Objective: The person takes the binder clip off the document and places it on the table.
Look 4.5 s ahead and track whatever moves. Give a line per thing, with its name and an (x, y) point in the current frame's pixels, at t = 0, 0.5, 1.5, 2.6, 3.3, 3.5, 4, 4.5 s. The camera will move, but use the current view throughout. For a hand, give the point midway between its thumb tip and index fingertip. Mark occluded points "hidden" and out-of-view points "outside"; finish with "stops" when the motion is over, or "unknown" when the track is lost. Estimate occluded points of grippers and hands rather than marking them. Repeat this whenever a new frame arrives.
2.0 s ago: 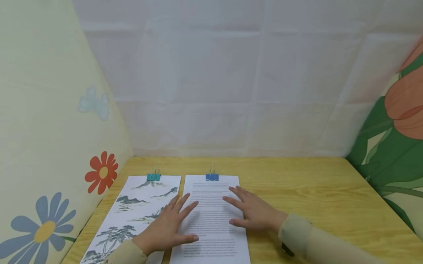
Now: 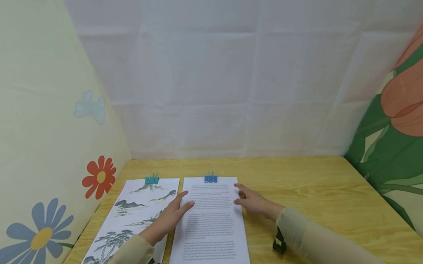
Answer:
printed text document: (210, 221) (210, 221) (223, 221) (230, 220) (236, 220) stops
blue binder clip: (211, 178) (211, 178) (220, 179) (226, 178) (231, 178) stops
left hand: (183, 196) (182, 194) (190, 193) (195, 190) stops
right hand: (227, 193) (229, 193) (238, 192) (244, 191) (249, 192) (250, 192) stops

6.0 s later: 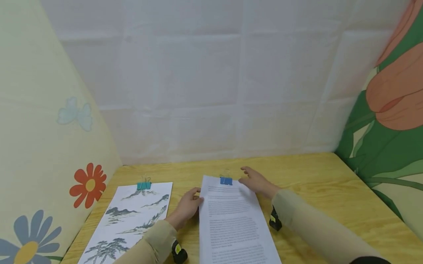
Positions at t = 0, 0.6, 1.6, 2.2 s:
blue binder clip: (226, 180) (231, 180) (235, 181) (235, 180)

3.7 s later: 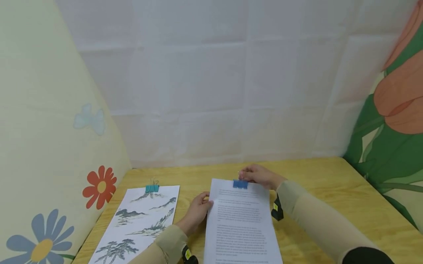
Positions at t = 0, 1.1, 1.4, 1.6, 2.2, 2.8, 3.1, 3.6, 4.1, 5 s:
printed text document: (241, 224) (245, 225) (246, 225) (247, 225) (251, 223) (258, 222) (260, 222) (268, 223) (274, 222) (277, 222)
blue binder clip: (241, 184) (248, 168) (259, 169) (266, 171) (287, 180) (299, 190) (303, 194) (308, 196) (311, 199) (314, 201)
left hand: (207, 199) (208, 199) (208, 198) (210, 197) (212, 195) (218, 194) (220, 194) (228, 195) (232, 194) (236, 195)
right hand: (233, 174) (244, 161) (254, 161) (262, 164) (281, 171) (295, 180) (298, 183) (303, 185) (306, 188) (308, 189)

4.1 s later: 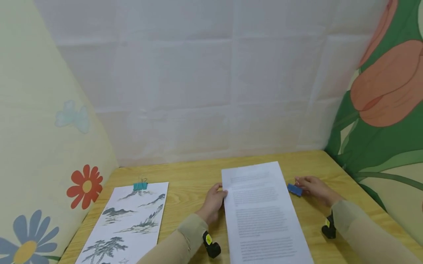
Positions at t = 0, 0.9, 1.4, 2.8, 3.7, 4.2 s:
left hand: (220, 188) (224, 189) (224, 191) (203, 187) (181, 189) (170, 188)
right hand: (290, 180) (292, 181) (292, 182) (272, 169) (225, 177) (213, 179)

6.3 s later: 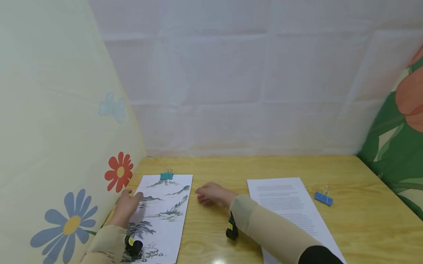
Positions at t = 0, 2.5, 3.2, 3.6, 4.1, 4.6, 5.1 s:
landscape painting paper stack: (153, 215) (169, 217) (183, 217) (189, 218) (195, 219) (200, 219) (203, 218)
teal binder clip: (167, 176) (178, 177) (187, 179) (193, 179) (199, 180) (203, 181) (205, 181)
left hand: (127, 192) (138, 195) (150, 196) (156, 196) (163, 196) (168, 196) (171, 194)
right hand: (189, 194) (189, 198) (201, 200) (208, 201) (214, 203) (217, 204) (219, 204)

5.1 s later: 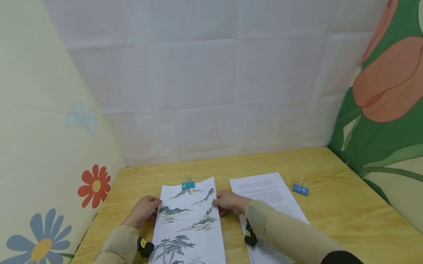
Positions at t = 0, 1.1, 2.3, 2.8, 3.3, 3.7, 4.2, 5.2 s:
landscape painting paper stack: (188, 223) (191, 223) (191, 218) (194, 216) (196, 215) (197, 216) (199, 216) (201, 217)
teal binder clip: (188, 185) (190, 184) (193, 177) (196, 174) (201, 173) (201, 173) (203, 175) (206, 177)
left hand: (154, 202) (157, 202) (158, 196) (161, 193) (164, 192) (163, 192) (167, 193) (170, 193)
right hand: (204, 206) (207, 205) (199, 171) (194, 163) (191, 164) (192, 162) (196, 164) (199, 166)

